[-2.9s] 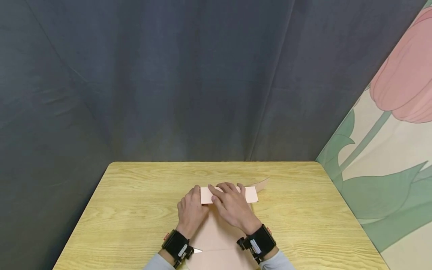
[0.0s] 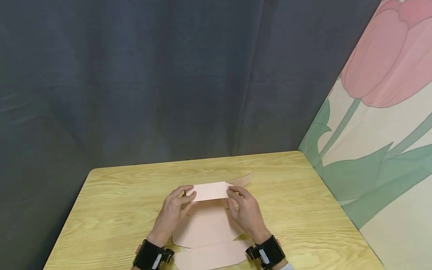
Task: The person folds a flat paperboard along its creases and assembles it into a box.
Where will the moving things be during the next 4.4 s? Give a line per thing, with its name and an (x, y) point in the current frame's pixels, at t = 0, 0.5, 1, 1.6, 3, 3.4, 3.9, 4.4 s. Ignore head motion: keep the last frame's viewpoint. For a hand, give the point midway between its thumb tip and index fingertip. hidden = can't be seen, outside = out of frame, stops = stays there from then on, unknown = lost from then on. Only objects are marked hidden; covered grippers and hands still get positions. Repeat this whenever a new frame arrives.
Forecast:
right hand: (231, 196) (230, 197) (229, 200) (232, 199) (232, 199) (232, 197) (243, 182) (247, 181)

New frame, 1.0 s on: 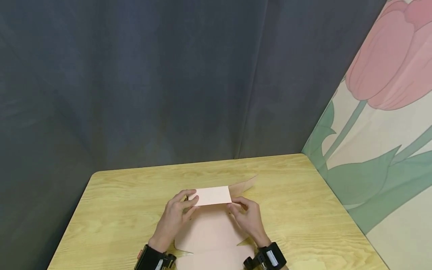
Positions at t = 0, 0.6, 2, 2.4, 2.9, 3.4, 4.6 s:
right hand: (232, 204) (235, 202) (236, 202) (236, 200) (247, 185) (251, 185) (248, 199)

